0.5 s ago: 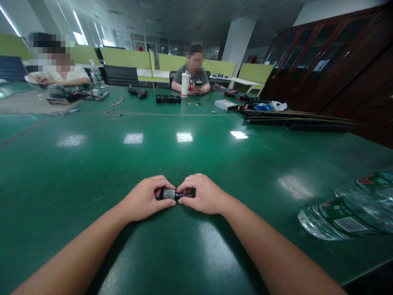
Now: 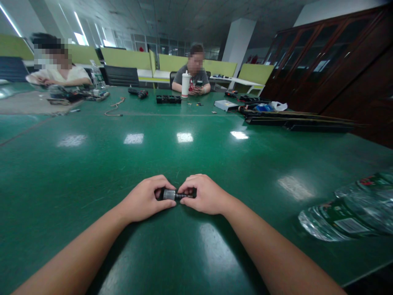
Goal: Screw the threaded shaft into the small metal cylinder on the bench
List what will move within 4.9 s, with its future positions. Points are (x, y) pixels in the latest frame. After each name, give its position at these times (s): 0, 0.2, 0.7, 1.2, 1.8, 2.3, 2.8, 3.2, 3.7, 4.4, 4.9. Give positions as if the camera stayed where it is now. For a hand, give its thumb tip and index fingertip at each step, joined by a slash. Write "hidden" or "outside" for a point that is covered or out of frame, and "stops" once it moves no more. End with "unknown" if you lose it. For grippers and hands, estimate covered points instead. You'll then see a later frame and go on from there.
black spiral threaded shaft: (185, 196) (185, 196) (188, 195) (201, 189) (192, 192) (187, 193) (186, 195) (186, 196) (187, 196) (193, 194) (199, 193)
right hand: (183, 201)/(178, 197) (182, 203)/(179, 197) (183, 201)/(181, 198) (197, 195)/(194, 193) (188, 199)/(183, 194) (186, 199)/(179, 195) (183, 200)/(178, 195) (183, 200)/(178, 196) (186, 200)/(180, 197) (190, 200)/(186, 197) (195, 199)/(191, 196)

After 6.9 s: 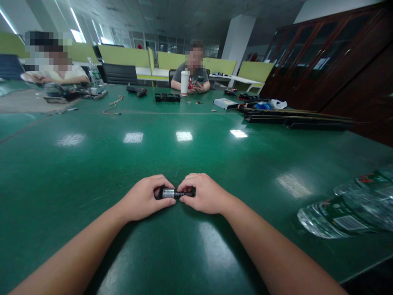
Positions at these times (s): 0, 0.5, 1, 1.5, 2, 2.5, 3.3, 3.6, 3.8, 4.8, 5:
black spiral threaded shaft: (185, 193) (186, 193) (188, 193) (187, 193) (191, 192) (201, 186) (183, 192) stops
right hand: (183, 199)/(178, 195) (185, 198)/(180, 195) (187, 198)/(182, 196) (184, 200)/(183, 195) (186, 199)/(185, 195) (197, 192)/(196, 189) (179, 198)/(176, 193) (179, 198)/(175, 194) (179, 198)/(175, 194) (182, 198)/(177, 195) (183, 198)/(177, 195)

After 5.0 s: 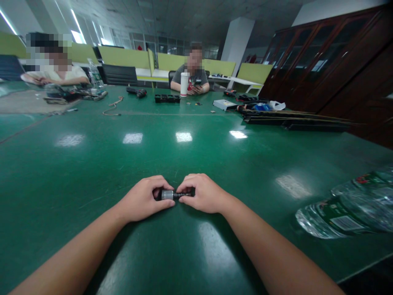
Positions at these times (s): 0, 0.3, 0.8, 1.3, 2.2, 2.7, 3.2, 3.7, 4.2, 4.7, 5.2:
black spiral threaded shaft: (185, 194) (185, 194) (189, 193) (193, 192) (199, 189) (184, 191) (184, 193) (183, 193) (184, 193) (184, 194) (187, 192)
right hand: (182, 199)/(177, 196) (183, 199)/(178, 195) (186, 199)/(182, 195) (189, 198)/(185, 195) (197, 194)/(193, 191) (178, 197)/(176, 194) (178, 200)/(174, 193) (179, 198)/(174, 194) (180, 199)/(176, 195) (180, 199)/(176, 196) (182, 198)/(179, 195)

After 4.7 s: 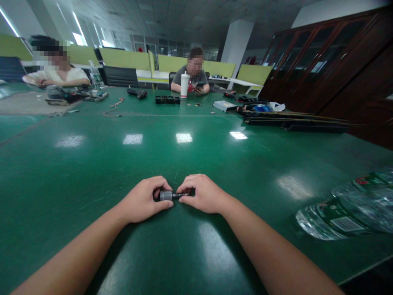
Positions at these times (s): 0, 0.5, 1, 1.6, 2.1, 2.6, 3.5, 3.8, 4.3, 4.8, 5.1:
black spiral threaded shaft: (185, 194) (187, 193) (190, 192) (193, 191) (195, 191) (198, 189) (183, 194) stops
right hand: (181, 200)/(176, 196) (183, 199)/(179, 195) (186, 197)/(182, 195) (188, 197)/(184, 194) (191, 197)/(186, 194) (195, 195)/(191, 191) (178, 200)/(174, 194) (177, 200)/(173, 194) (179, 200)/(174, 196) stops

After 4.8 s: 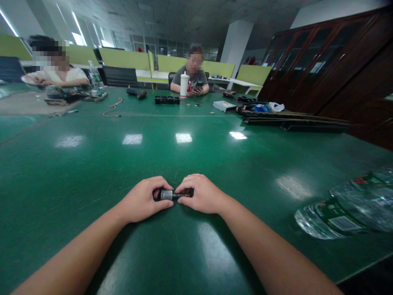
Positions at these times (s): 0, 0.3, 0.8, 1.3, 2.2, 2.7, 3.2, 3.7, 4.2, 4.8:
black spiral threaded shaft: (184, 195) (184, 195) (185, 194) (188, 193) (192, 191) (198, 188) (183, 191) (183, 193) stops
right hand: (180, 200)/(174, 197) (181, 200)/(175, 196) (182, 200)/(177, 196) (184, 199)/(180, 197) (188, 198)/(184, 195) (197, 193)/(191, 190) (176, 198)/(173, 194) (178, 200)/(174, 196) stops

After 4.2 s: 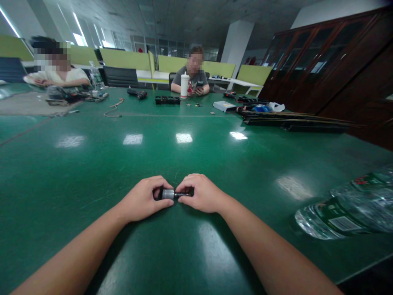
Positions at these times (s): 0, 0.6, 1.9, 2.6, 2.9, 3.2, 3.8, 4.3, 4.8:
black spiral threaded shaft: (184, 194) (185, 195) (189, 193) (195, 191) (197, 191) (199, 189) (184, 191) stops
right hand: (181, 199)/(176, 196) (180, 202)/(177, 196) (185, 198)/(183, 195) (189, 198)/(187, 195) (192, 197)/(189, 194) (195, 196)/(192, 192) (177, 199)/(175, 195) stops

